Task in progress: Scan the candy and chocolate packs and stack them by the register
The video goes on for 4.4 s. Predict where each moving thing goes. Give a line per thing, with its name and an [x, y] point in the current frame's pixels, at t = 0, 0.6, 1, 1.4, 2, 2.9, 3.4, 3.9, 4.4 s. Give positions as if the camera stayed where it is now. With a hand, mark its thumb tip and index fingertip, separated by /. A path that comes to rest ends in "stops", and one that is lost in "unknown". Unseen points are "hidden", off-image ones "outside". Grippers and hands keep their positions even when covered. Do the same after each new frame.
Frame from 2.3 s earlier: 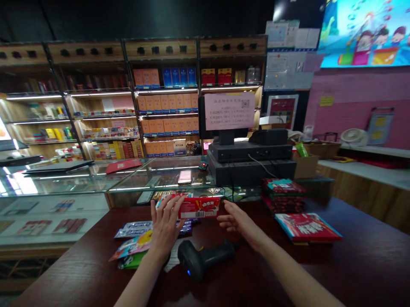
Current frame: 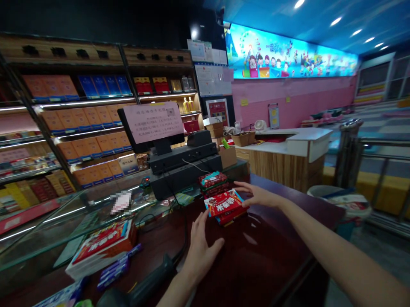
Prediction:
left hand: [217, 240]/[209, 211] [224, 246]/[216, 214] [225, 246]/[216, 215] [226, 246]/[216, 214] [224, 247]/[214, 215] [156, 242]/[158, 222] [101, 262]/[105, 241] [79, 271]/[84, 248] [82, 264]/[87, 241]
right hand: [243, 206]/[232, 182] [246, 203]/[234, 184] [246, 205]/[234, 185] [246, 204]/[234, 185] [246, 203]/[236, 183] [207, 211]/[200, 199] [171, 232]/[165, 220] [135, 245]/[123, 236] [122, 240]/[118, 223]

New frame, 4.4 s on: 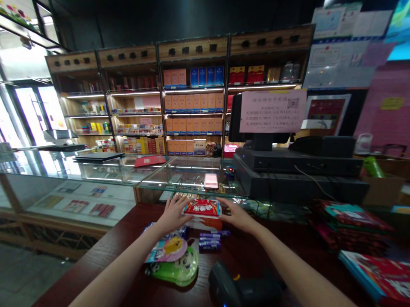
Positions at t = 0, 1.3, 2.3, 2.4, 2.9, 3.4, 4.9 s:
red and blue candy box: [202, 208] [224, 221] [241, 225] [241, 225] [239, 229] [228, 221] [205, 208]
black handheld barcode scanner: [238, 288] [238, 288] [238, 288] [238, 288] [238, 288] [238, 288] [243, 255]
left hand: [191, 216]/[194, 200] [206, 231]/[209, 207] [216, 233]/[221, 209] [216, 232]/[220, 208] [217, 233]/[218, 209] [209, 231]/[207, 207] [192, 221]/[185, 199]
right hand: [220, 217]/[215, 199] [247, 240]/[243, 208] [266, 225]/[263, 224] [265, 225]/[262, 227] [266, 227]/[260, 231] [265, 230]/[260, 222] [260, 276]/[244, 229]

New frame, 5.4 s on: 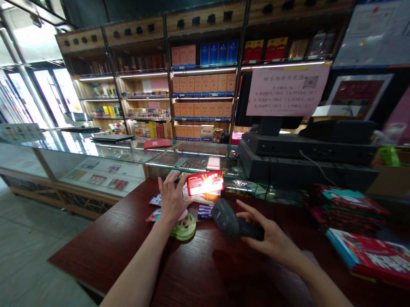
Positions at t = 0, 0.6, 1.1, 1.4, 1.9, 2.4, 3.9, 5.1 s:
red and blue candy box: [205, 182] [205, 182] [206, 183] [209, 185] [220, 193] [230, 201] [328, 226] [397, 257]
black handheld barcode scanner: [233, 223] [218, 242] [204, 245] [203, 244] [207, 240] stops
left hand: [193, 193]/[187, 175] [192, 192]/[188, 175] [194, 192]/[190, 175] [196, 192]/[193, 176] [202, 197]/[203, 180] [208, 201]/[214, 185] [299, 244]/[286, 201] [375, 284]/[348, 232]
right hand: [244, 236]/[237, 202] [235, 257]/[219, 222] [220, 265]/[208, 227] [217, 268]/[208, 225] [253, 198]/[247, 196] [260, 198]/[248, 205] [395, 253]/[381, 212] outside

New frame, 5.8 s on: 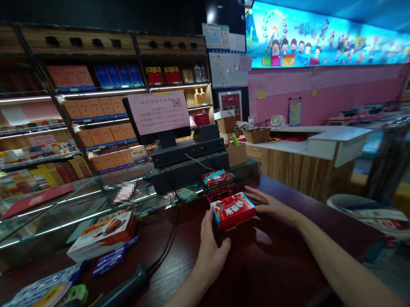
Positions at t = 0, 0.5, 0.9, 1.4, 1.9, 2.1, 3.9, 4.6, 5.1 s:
white and orange chocolate box: [102, 233] [102, 233] [102, 233] [102, 233] [102, 233] [106, 233] [125, 217] [134, 223] [130, 223]
left hand: [225, 241]/[212, 209] [213, 241]/[202, 209] [190, 243]/[186, 212] [141, 251]/[148, 229] [95, 256]/[103, 235] [78, 258]/[86, 238] [74, 257]/[60, 228] [93, 252]/[85, 225] [87, 259]/[72, 229]
right hand: [254, 207]/[245, 187] [255, 199]/[247, 185] [242, 204]/[236, 190] [196, 222]/[194, 209] [154, 242]/[151, 229] [140, 246]/[134, 234] [141, 218]/[150, 202] [152, 213]/[156, 214] [150, 217]/[156, 210]

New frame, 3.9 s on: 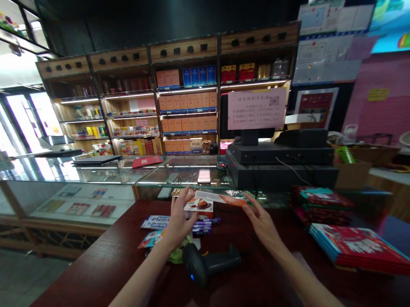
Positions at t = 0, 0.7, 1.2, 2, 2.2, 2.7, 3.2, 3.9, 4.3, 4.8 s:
black handheld barcode scanner: [206, 264] [206, 264] [206, 264] [206, 264] [206, 264] [206, 264] [206, 264] [205, 258] [226, 229] [233, 224]
white and orange chocolate box: [220, 197] [224, 205] [222, 203] [222, 205] [222, 206] [219, 208] [196, 201] stops
left hand: [194, 212]/[188, 187] [200, 214]/[200, 192] [202, 217]/[197, 192] [203, 213]/[200, 195] [205, 215]/[205, 202] [203, 212]/[204, 204] [187, 205]/[191, 198] stops
right hand: [244, 205]/[243, 193] [250, 204]/[246, 205] [246, 207]/[245, 202] [247, 206]/[244, 208] [248, 205]/[241, 206] [243, 207]/[239, 207] [231, 231]/[226, 214] [218, 271]/[205, 240] [232, 242]/[227, 211] [239, 237]/[235, 205]

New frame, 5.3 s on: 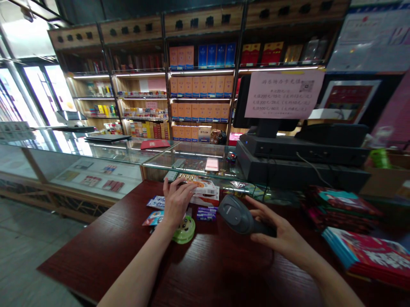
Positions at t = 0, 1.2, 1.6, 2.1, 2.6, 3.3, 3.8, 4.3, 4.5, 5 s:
black handheld barcode scanner: [241, 218] [206, 256] [211, 255] stops
white and orange chocolate box: [201, 188] [201, 183] [218, 190] [237, 200] [254, 199] [264, 208] [266, 211] [276, 213] [282, 215] [284, 214]
left hand: [193, 192]/[197, 186] [193, 190]/[196, 184] [203, 192]/[204, 186] [216, 198]/[219, 191] [226, 194]/[230, 186] [256, 207]/[243, 194] [255, 221]/[248, 194] [264, 221]/[257, 195] [268, 224]/[260, 198] [268, 220]/[264, 199]
right hand: [251, 233]/[246, 197] [217, 276]/[208, 232] [261, 204]/[259, 201] [271, 200]/[264, 194] [291, 207]/[283, 202] [291, 220]/[288, 213] [281, 231]/[285, 219] [284, 237]/[283, 214] [285, 236]/[283, 216] [286, 234]/[284, 214]

